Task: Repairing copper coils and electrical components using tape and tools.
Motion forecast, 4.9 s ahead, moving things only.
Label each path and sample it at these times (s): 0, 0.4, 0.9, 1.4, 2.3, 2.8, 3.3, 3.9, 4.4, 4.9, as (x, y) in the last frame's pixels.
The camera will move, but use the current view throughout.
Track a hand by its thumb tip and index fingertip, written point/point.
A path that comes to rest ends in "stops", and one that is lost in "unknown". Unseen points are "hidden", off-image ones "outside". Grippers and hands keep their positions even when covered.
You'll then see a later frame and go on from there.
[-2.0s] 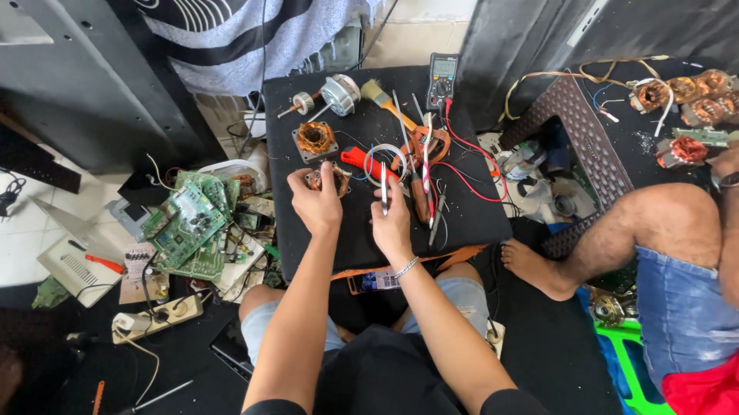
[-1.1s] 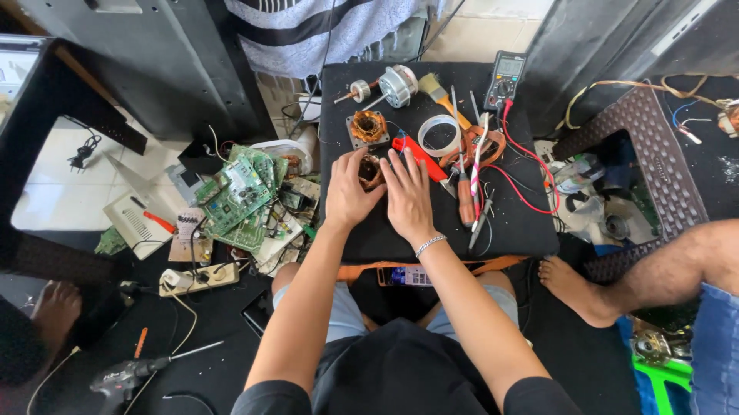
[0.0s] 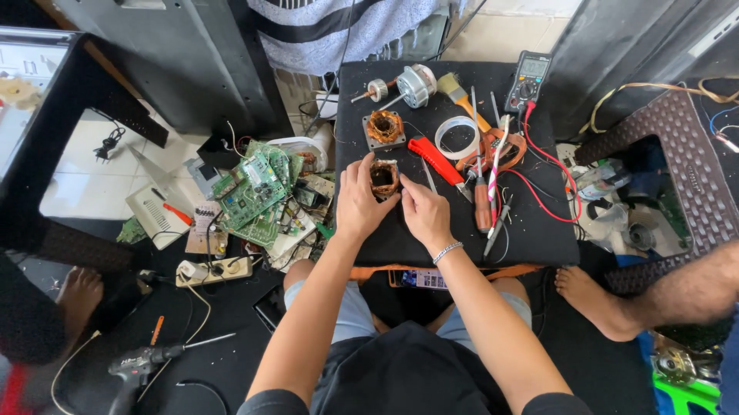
thin copper wire strand: hidden hidden hidden hidden hidden hidden hidden (542, 147) (611, 103) (614, 66)
left hand: (396, 198)/(372, 152) (393, 212)/(394, 154) (407, 192)/(383, 154) (403, 192)/(379, 148) (405, 193)/(371, 157) (413, 185)/(369, 153) (402, 185)/(368, 150) (404, 182)/(366, 152) (404, 183)/(366, 152) (568, 124)/(554, 46)
right hand: (406, 189)/(398, 176) (410, 186)/(401, 173) (411, 184)/(406, 177) (410, 181)/(409, 177) (416, 179)/(410, 171) (408, 180)/(408, 171) (414, 181)/(410, 169) (546, 148)/(540, 147) (649, 59)/(640, 50) (620, 77)/(595, 70)

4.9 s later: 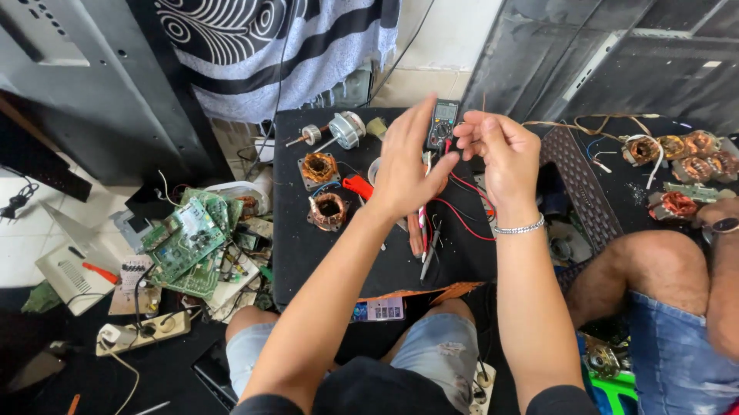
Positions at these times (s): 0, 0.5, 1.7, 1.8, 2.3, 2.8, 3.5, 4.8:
thin copper wire strand: (482, 110) (482, 129) (365, 224) (365, 228) (360, 222) (312, 219) (324, 193) hidden
left hand: (456, 156)/(432, 96) (381, 136)/(384, 153) (312, 209)/(335, 236) (341, 223)/(361, 251) (339, 234)/(328, 219) (310, 204)/(311, 198) (316, 201)/(308, 193) (335, 211)/(324, 216)
right hand: (487, 118)/(470, 114) (620, 131)/(586, 158) (414, 239)/(411, 233) (390, 245)/(378, 230) (396, 230)/(387, 219) (323, 231)/(314, 220) (336, 192)/(337, 192) (341, 224)/(335, 219)

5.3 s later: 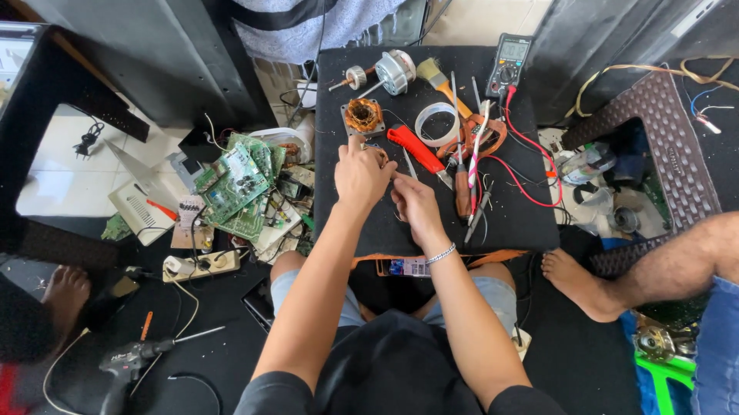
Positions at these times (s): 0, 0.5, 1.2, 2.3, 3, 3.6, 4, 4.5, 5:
left hand: (394, 168)/(378, 165) (381, 181)/(378, 168) (380, 182)/(374, 172) (391, 192)/(378, 173) (378, 187)/(379, 174) (378, 188)/(378, 175) (378, 190)/(379, 176) (396, 184)/(379, 158) (395, 180)/(389, 177)
right hand: (399, 182)/(390, 175) (398, 185)/(387, 190) (383, 147)/(386, 152) (392, 173)/(396, 175) (411, 176)/(401, 178) (401, 191)/(395, 199) (398, 191)/(392, 201) (403, 188)/(395, 196) (416, 177)/(405, 172)

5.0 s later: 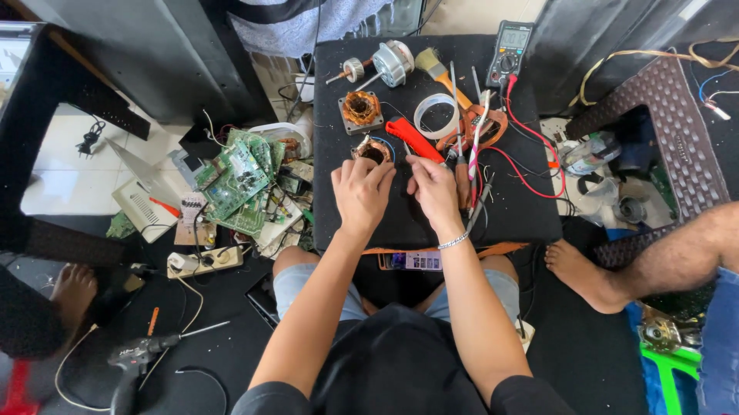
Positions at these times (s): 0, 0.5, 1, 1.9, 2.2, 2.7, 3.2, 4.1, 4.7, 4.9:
left hand: (395, 169)/(389, 167) (387, 174)/(381, 175) (386, 174)/(380, 175) (386, 173)/(379, 175) (393, 176)/(389, 158) (391, 174)/(387, 175) (393, 173)/(382, 161) (388, 159)/(382, 157) (392, 134)/(388, 132) (405, 163)/(403, 160)
right hand: (416, 165)/(405, 162) (412, 172)/(408, 177) (406, 175)/(401, 181) (409, 170)/(403, 178) (400, 175)/(397, 181) (398, 180)/(397, 172) (409, 174)/(409, 175) stops

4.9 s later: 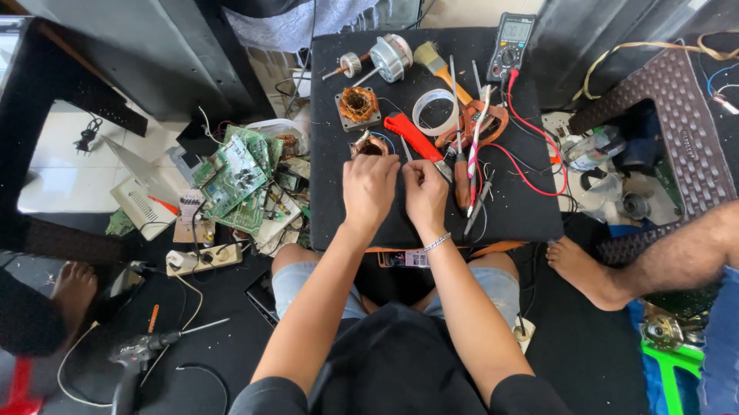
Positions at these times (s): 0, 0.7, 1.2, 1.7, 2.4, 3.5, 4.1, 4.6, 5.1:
left hand: (400, 162)/(398, 159) (370, 177)/(368, 178) (377, 173)/(373, 175) (375, 176)/(373, 178) (376, 176)/(373, 177) (378, 173)/(375, 171) (381, 158)/(377, 156) (374, 160)/(372, 160) (376, 155)/(373, 158)
right hand: (404, 169)/(406, 169) (403, 170)/(403, 170) (398, 171)/(401, 175) (397, 172)/(401, 177) (394, 175)/(397, 180) (386, 169)/(390, 167) (386, 167)/(384, 154) (385, 167)/(384, 155) (386, 167)/(385, 161)

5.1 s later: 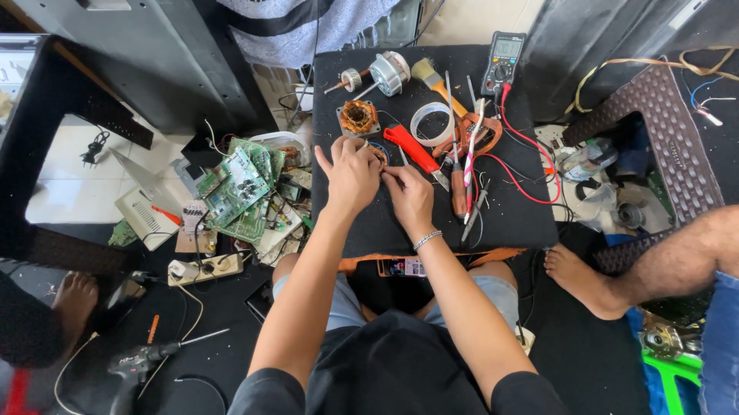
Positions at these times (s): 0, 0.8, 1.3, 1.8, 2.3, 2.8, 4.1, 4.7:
left hand: (375, 164)/(371, 167) (378, 179)/(375, 170) stops

